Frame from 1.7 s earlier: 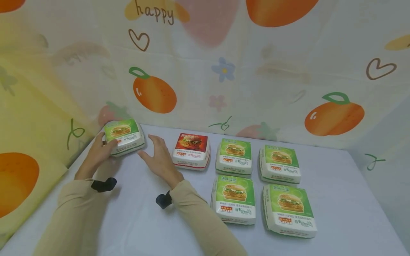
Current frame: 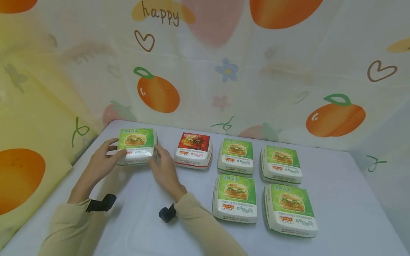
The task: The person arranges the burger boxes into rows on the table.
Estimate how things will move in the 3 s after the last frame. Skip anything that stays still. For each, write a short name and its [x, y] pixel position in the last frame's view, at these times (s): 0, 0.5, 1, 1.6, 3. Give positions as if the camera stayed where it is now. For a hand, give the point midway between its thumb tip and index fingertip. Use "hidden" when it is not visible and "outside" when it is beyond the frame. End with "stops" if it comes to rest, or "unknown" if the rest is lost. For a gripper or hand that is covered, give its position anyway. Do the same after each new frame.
green burger box: [137, 146] [139, 149] [144, 157] [152, 168] [181, 186]
left hand: [119, 143] [120, 147] [124, 157] [134, 168] [164, 184]
right hand: [149, 150] [150, 155] [154, 165] [162, 178] [186, 196]

